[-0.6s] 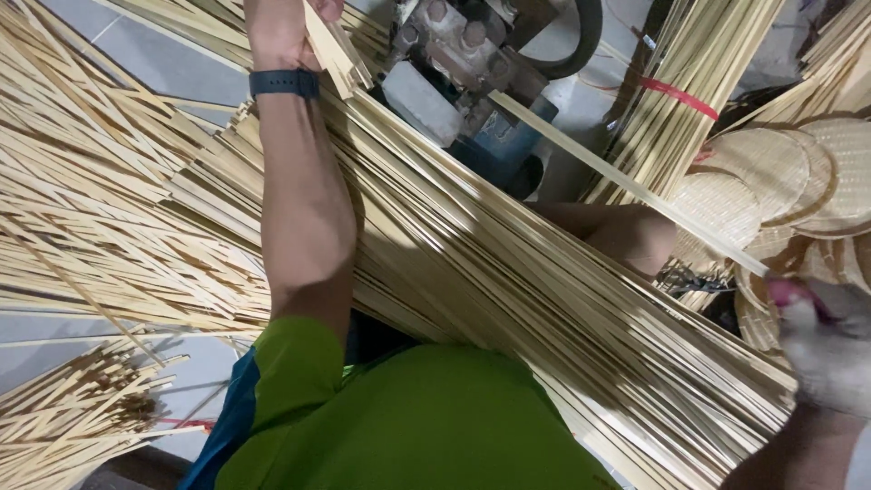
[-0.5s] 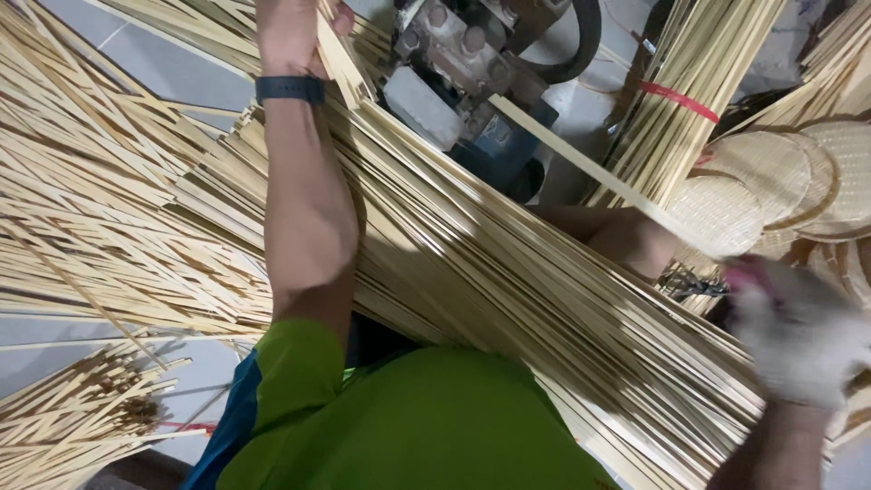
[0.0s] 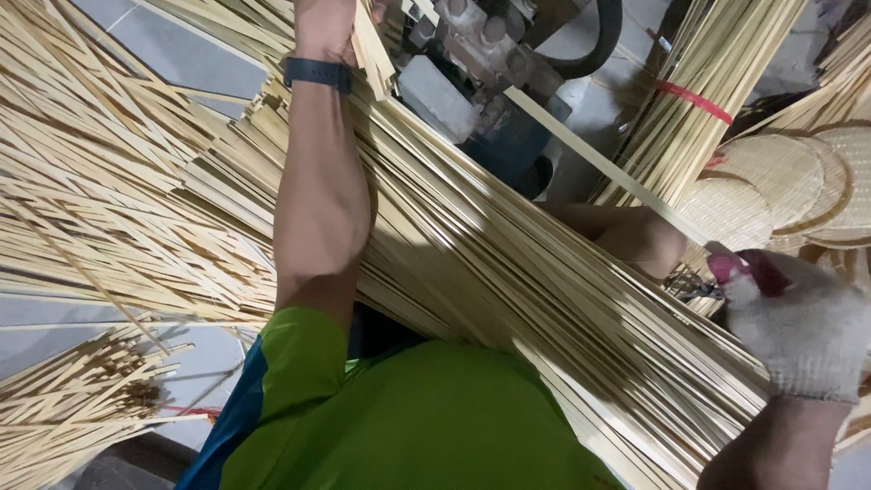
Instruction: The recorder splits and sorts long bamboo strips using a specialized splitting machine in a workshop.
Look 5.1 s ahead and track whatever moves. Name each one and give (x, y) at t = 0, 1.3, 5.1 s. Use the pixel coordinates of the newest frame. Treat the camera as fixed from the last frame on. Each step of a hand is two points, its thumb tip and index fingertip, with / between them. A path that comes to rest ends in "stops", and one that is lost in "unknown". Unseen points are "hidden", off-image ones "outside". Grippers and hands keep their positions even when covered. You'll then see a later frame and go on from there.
handful of split bamboo strips: (372, 52) (352, 40) (358, 47)
right hand: (718, 260)/(746, 272) (719, 252)/(739, 244) (676, 220)/(668, 225)

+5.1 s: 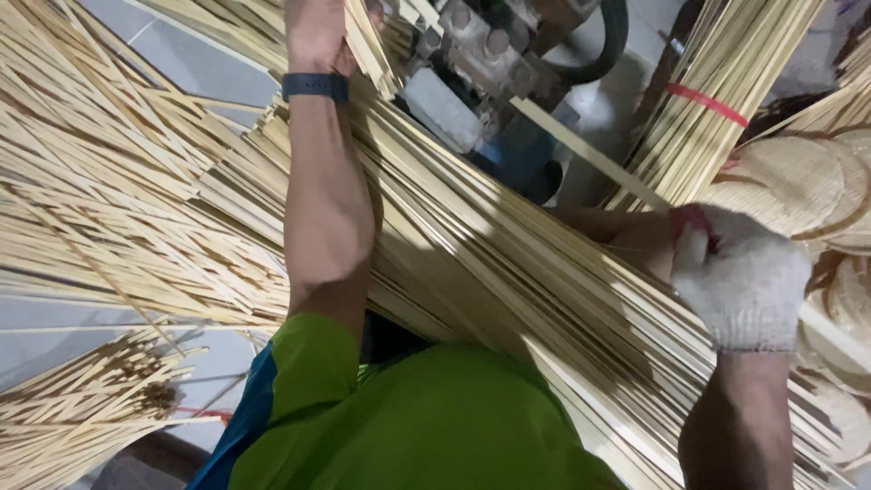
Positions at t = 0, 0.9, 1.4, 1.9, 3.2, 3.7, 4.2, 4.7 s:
long bamboo strip: hidden hidden hidden hidden hidden (570, 222) (640, 197) (616, 180)
right hand: (690, 220)/(681, 225) (585, 238)/(576, 228) unknown

